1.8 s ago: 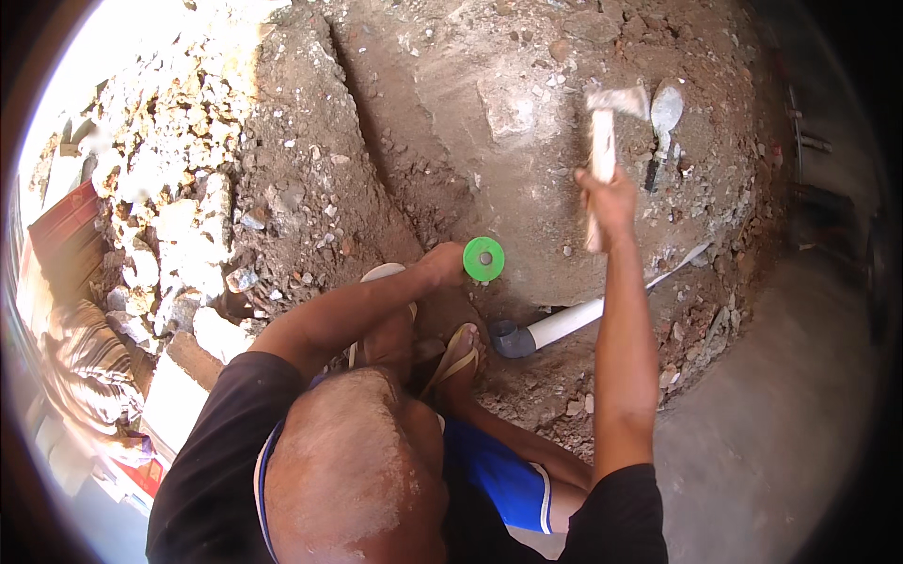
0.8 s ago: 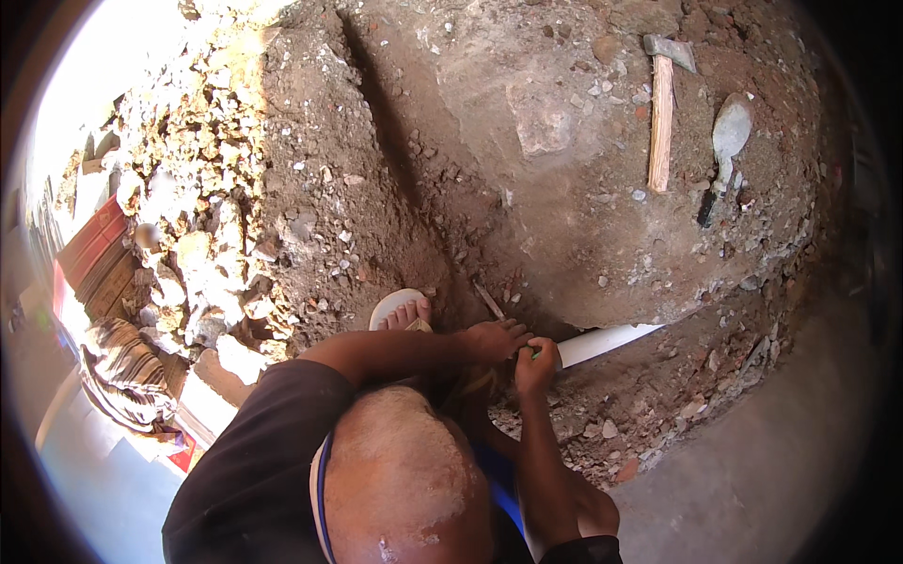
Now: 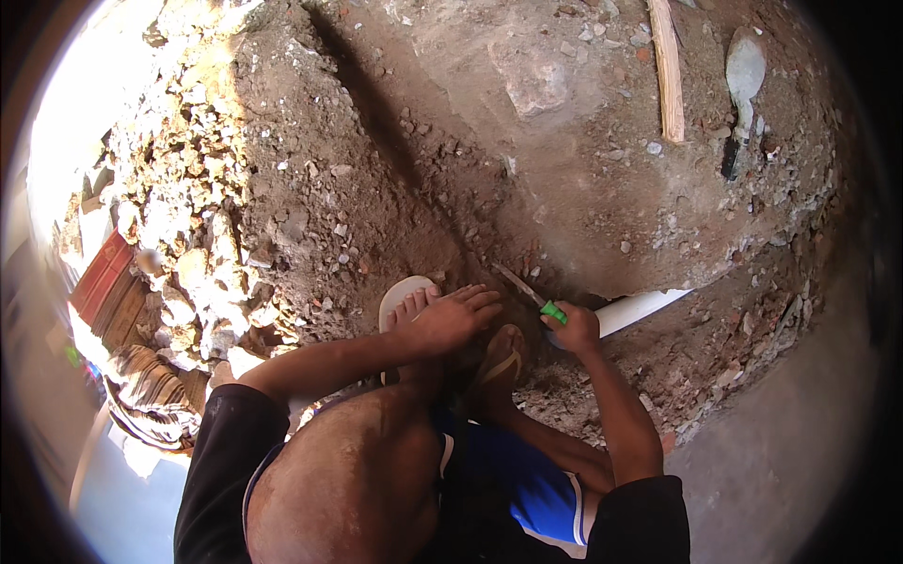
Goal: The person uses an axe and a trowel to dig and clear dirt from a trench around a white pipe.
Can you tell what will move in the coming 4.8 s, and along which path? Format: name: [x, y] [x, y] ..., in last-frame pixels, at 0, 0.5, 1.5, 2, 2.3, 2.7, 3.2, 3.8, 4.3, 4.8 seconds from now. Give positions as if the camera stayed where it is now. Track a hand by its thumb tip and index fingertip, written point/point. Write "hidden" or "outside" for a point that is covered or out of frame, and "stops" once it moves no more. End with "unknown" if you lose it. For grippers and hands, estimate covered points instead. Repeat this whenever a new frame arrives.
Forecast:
axe with wooden handle: [667, 59] [667, 59] [714, 100] [750, 362] [615, 331] [736, 496] [758, 455] [624, 347] [755, 495] [741, 479]
chisel with green hand guard: [538, 299] [543, 293] [524, 292] [572, 266] [594, 269] [580, 265] [574, 257] [536, 295] [568, 268] [570, 265]
left hand: [488, 330]/[501, 306] [542, 282]/[553, 303] [532, 271]/[539, 277] [569, 241]/[579, 248] [578, 239]/[584, 252] [577, 244]/[578, 252] [571, 235]/[575, 245] [546, 274]/[546, 289] [555, 242]/[568, 250] [556, 241]/[569, 246]
right hand: [547, 319]/[557, 304] [540, 323]/[557, 315] [714, 96]/[698, 98] [705, 365]/[730, 341] [597, 356]/[607, 353] [694, 396]/[706, 388] [695, 382]/[715, 385] [578, 362]/[591, 354] [723, 439]/[740, 423] [693, 404]/[714, 396]

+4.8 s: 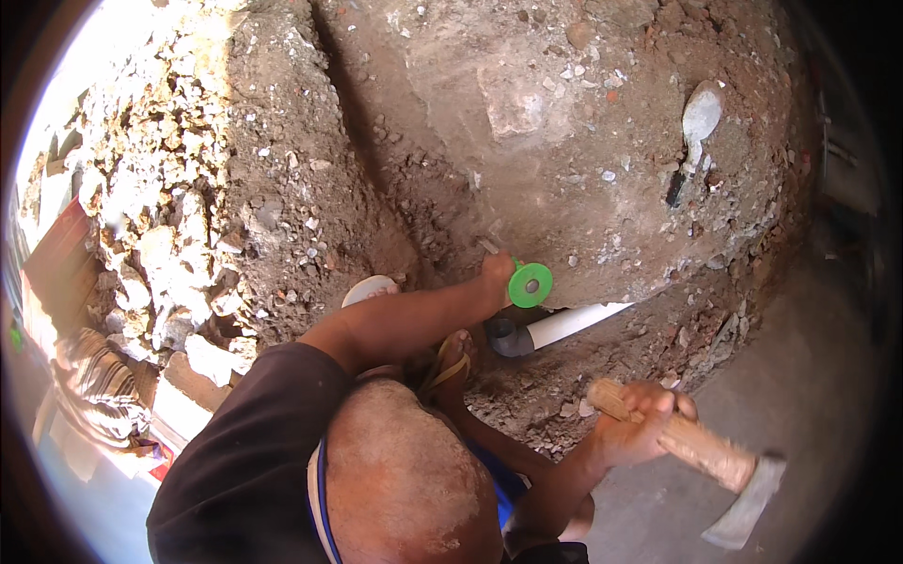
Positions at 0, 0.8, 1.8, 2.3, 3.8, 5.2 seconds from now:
axe with wooden handle: [697, 446] [556, 323] [698, 418] [762, 487] [679, 462] [559, 365]
right hand: [643, 387]/[661, 381] [530, 333]/[538, 329] [681, 363]/[685, 358] [777, 476]/[790, 467] [643, 375]/[653, 378] [555, 361]/[559, 356]

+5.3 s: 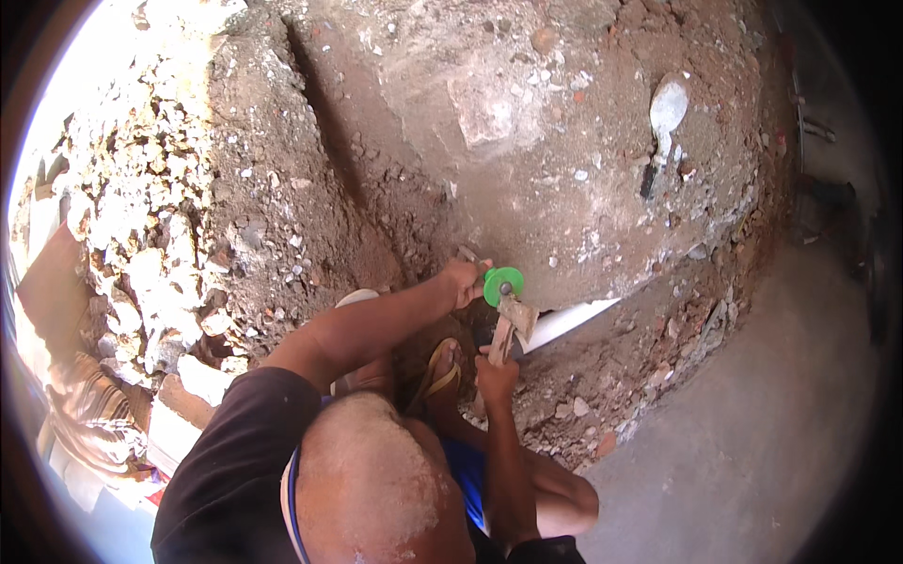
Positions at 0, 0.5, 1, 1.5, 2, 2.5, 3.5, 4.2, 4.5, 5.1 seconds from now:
axe with wooden handle: [502, 340] [609, 190] [594, 114] stops
chisel with green hand guard: [490, 276] [493, 271] [492, 262] [483, 285] [485, 290] [488, 289] [485, 289] [479, 292] [473, 283] [523, 343]
left hand: [489, 258]/[490, 264] [486, 255]/[492, 264] [503, 260]/[512, 265] [499, 296]/[488, 301] [480, 295]/[475, 299] [426, 340]/[435, 321] [388, 303]/[394, 280] [449, 261]/[421, 224] [442, 269]/[423, 234] [438, 290]/[444, 271]
right hand: [477, 350]/[479, 345] [586, 219]/[603, 221] [507, 249]/[504, 245] [512, 300]/[506, 293] [486, 308]/[501, 311] [487, 302]/[503, 309] [484, 298]/[501, 306] [474, 304]/[491, 303] [470, 305]/[487, 297] [523, 361]/[536, 365]

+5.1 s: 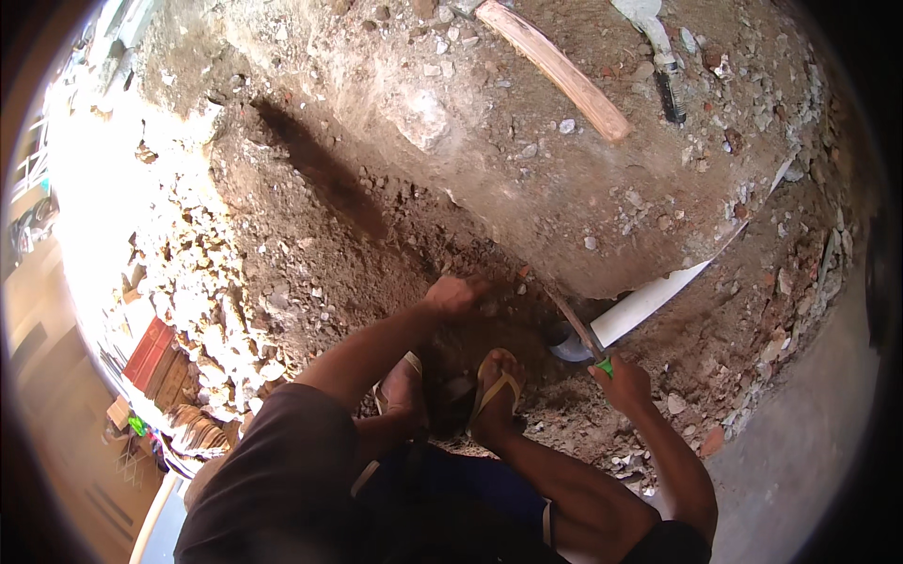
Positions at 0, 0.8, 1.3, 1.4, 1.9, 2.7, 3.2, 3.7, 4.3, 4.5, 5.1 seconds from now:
axe with wooden handle: [547, 59] [547, 59] [547, 59] [547, 59] [547, 59] [267, 66] [441, 221] [427, 217] [367, 214] [266, 164] [327, 182]
chisel with green hand guard: [593, 347] [520, 309] [485, 301] [503, 298] [496, 292] [273, 323] [294, 321] stops
left hand: [483, 307]/[488, 285] [511, 290]/[519, 305] [487, 287]/[489, 286] [503, 285]/[503, 288] [495, 276]/[491, 279] [286, 334]/[267, 312] [303, 332]/[286, 310] [307, 334]/[286, 311] stops
right hand: [592, 369]/[612, 370] [520, 342]/[534, 330] [489, 327]/[493, 299] [499, 324]/[503, 298] [491, 321]/[492, 297] [320, 143]/[337, 98] [456, 244]/[471, 226] [444, 229]/[451, 212] [398, 238]/[402, 221] [310, 219]/[313, 200] [349, 206]/[352, 192]

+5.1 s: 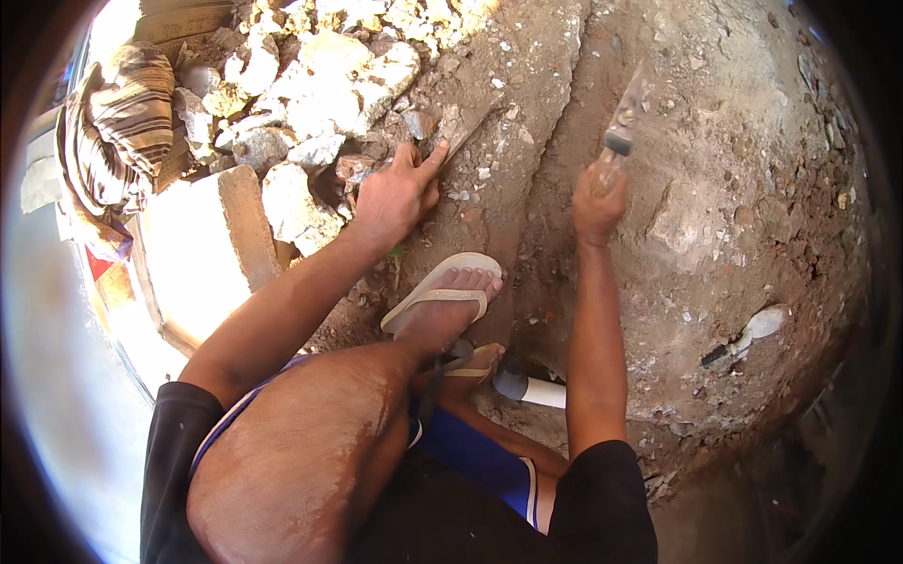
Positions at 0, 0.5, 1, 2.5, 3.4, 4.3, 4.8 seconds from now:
axe with wooden handle: [612, 158] [617, 122] [758, 105] [588, 213] [783, 262] [627, 256] [567, 301]
right hand: [594, 183]/[606, 183] [583, 158]/[597, 154] [665, 110]/[676, 104] [571, 234]/[569, 238] [684, 238]/[697, 227] [586, 287]/[589, 282] [541, 325]/[539, 327]

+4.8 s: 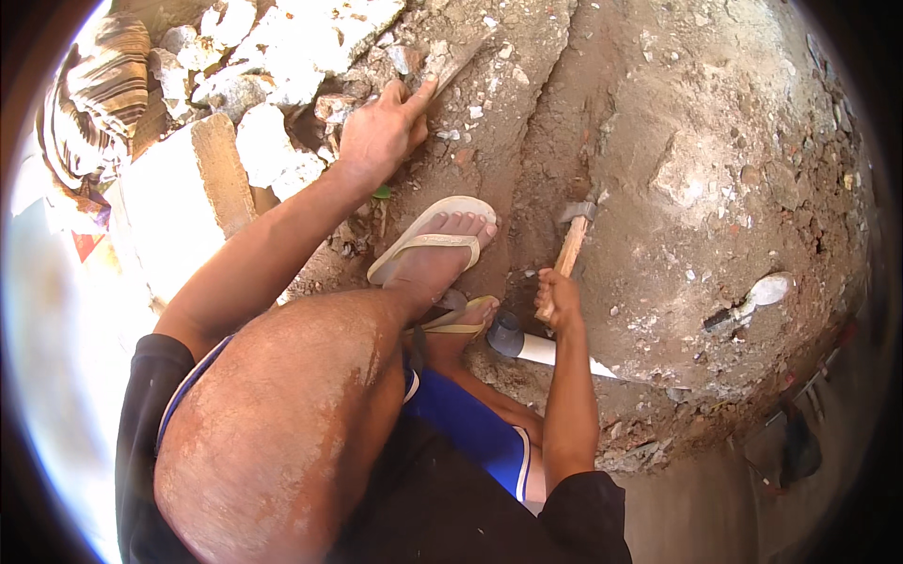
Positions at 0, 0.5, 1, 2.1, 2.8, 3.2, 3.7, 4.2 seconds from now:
axe with wooden handle: [569, 254] [577, 254] [552, 223] [609, 197] [728, 235] [722, 215] stops
chisel with green hand guard: [422, 104] [441, 100] [425, 106] [415, 107] [422, 105] [426, 105] [420, 102] [414, 99]
small brown stone: hidden hidden hidden hidden [587, 191] [587, 191] [585, 200] [808, 252]
left hand: [419, 118]/[434, 81] [424, 116]/[440, 80] [418, 135]/[430, 83] [411, 133]/[428, 82] [411, 134]/[428, 82] [413, 137]/[431, 84] [409, 135]/[424, 81] [400, 134]/[419, 79]
right hand: [541, 278]/[539, 281] [562, 268]/[563, 270] [531, 259]/[535, 258] [580, 236]/[586, 233] [682, 241]/[697, 250] [551, 217]/[553, 216] [547, 217]/[548, 217] [762, 283]/[768, 287]

